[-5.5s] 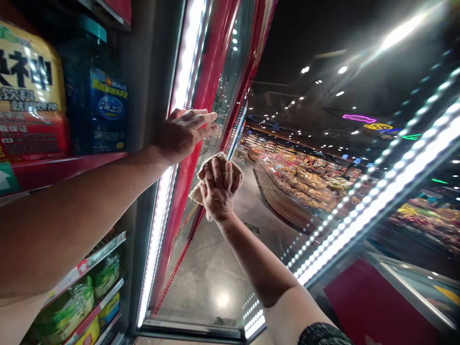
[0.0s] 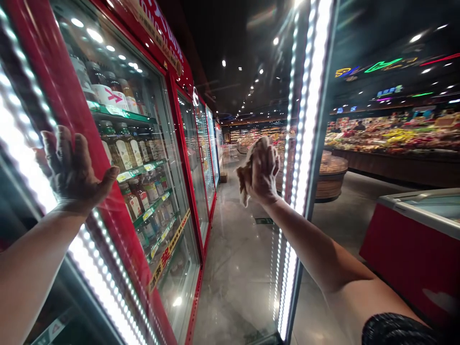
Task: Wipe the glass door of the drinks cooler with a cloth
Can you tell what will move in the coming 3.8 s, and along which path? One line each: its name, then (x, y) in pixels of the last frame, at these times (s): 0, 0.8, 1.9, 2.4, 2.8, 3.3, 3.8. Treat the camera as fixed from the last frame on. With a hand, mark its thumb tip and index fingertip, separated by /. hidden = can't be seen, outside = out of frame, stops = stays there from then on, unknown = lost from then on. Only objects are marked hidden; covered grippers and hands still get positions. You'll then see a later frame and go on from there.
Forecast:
beige cleaning cloth: (257, 168) (217, 188) (153, 207) (131, 213) (96, 215) (78, 209) (96, 189)
glass cooler door with LED strips: (198, 182) (187, 191) (185, 192) (184, 194) (179, 198) (177, 206) (179, 217)
left hand: (119, 171)/(89, 133) (106, 170)/(83, 137) (84, 164)/(99, 146) (66, 154)/(98, 145) (57, 147)/(93, 142) (47, 147)/(91, 141) (56, 150)/(88, 141)
right hand: (242, 174)/(248, 153) (209, 196)/(203, 178) (147, 213)/(129, 196) (126, 219)/(97, 208) (87, 228)/(65, 209) (65, 217)/(48, 201) (80, 196)/(63, 177)

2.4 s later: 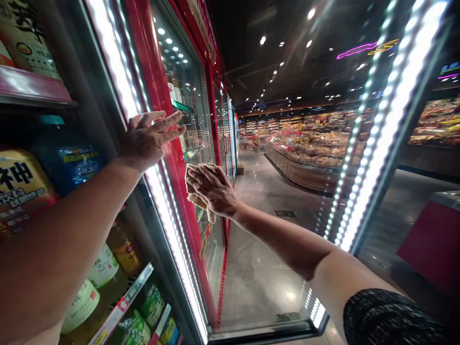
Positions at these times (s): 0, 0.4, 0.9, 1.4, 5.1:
beige cleaning cloth: (206, 188) (181, 188) (170, 181) (184, 165) (353, 137)
glass cooler door with LED strips: (255, 172) (253, 176) (253, 182) (257, 191) (259, 184)
left hand: (168, 135)/(185, 128) (165, 128)/(184, 125) (159, 128)/(182, 124) (165, 131)/(180, 124) unknown
right hand: (200, 193)/(184, 181) (175, 197)/(162, 181) (163, 187)/(151, 173) (173, 170)/(163, 154) (333, 140)/(358, 109)

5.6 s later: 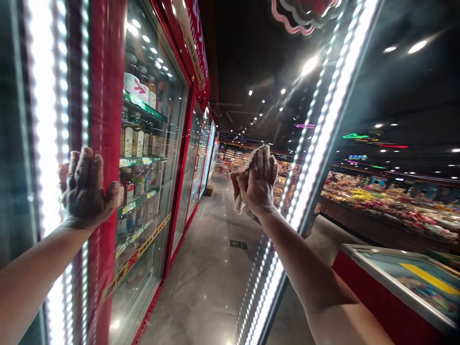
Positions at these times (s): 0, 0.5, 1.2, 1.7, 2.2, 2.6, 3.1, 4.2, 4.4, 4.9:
beige cleaning cloth: (252, 178) (227, 172) (191, 158) (168, 144) (128, 146) (109, 147) (99, 118) (159, 137) (167, 151) (221, 160)
glass cooler door with LED strips: (190, 211) (189, 217) (184, 219) (179, 218) (172, 219) (172, 219) (172, 215) (183, 219) (186, 220) (187, 220)
right hand: (244, 175)/(253, 154) (217, 171)/(224, 150) (177, 160)/(178, 138) (154, 149)/(153, 122) (114, 154)/(100, 127) (98, 161)/(73, 142) (85, 128)/(58, 95) (141, 144)/(130, 117) (155, 153)/(148, 126) (212, 162)/(210, 138)

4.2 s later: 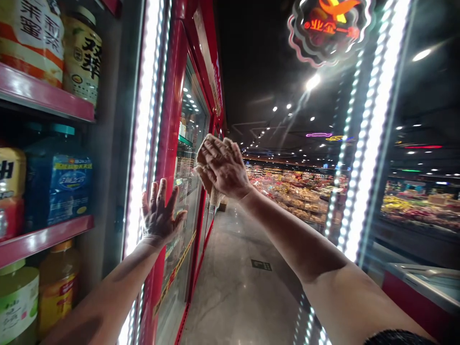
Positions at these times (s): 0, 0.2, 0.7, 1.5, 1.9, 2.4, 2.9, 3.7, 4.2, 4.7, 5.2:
beige cleaning cloth: (216, 167) (222, 178) (264, 182) (319, 188) (335, 180) (351, 165) (316, 177) (293, 168) (272, 168) (247, 168) (237, 170)
glass cooler door with LED strips: (241, 235) (243, 236) (242, 236) (242, 233) (245, 233) (232, 233) (247, 235) (238, 243) (234, 244) (231, 247) (230, 247)
right hand: (202, 173)/(196, 154) (213, 179)/(208, 159) (255, 184)/(253, 163) (309, 183)/(315, 166) (331, 181)/(326, 167) (341, 164)/(340, 151) (312, 173)/(311, 158) (283, 167)/(284, 151) (267, 166)/(267, 148) (241, 168)/(239, 150) (227, 171)/(223, 150)

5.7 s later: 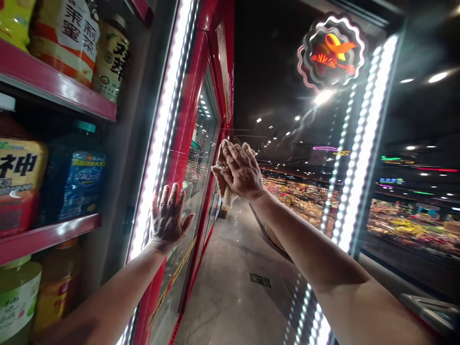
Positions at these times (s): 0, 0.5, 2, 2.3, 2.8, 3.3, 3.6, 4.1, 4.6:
beige cleaning cloth: (233, 170) (210, 159) (187, 133) (210, 129) (224, 132) (247, 160) (281, 160) (286, 165) (295, 171)
glass cooler door with LED strips: (234, 259) (230, 258) (245, 268) (252, 270) (254, 262) (258, 253) (258, 252) (261, 251) (267, 256)
left hand: (192, 212)/(184, 190) (192, 213)/(180, 191) (192, 214)/(185, 189) (194, 212)/(187, 190) (197, 137)/(190, 110) unknown
right hand: (220, 170)/(220, 146) (197, 163)/(194, 138) (175, 128)/(177, 104) (197, 130)/(200, 105) (213, 136)/(218, 111) (238, 160)/(240, 136) (265, 163)/(268, 136) (275, 166)/(279, 142) (288, 172)/(291, 149)

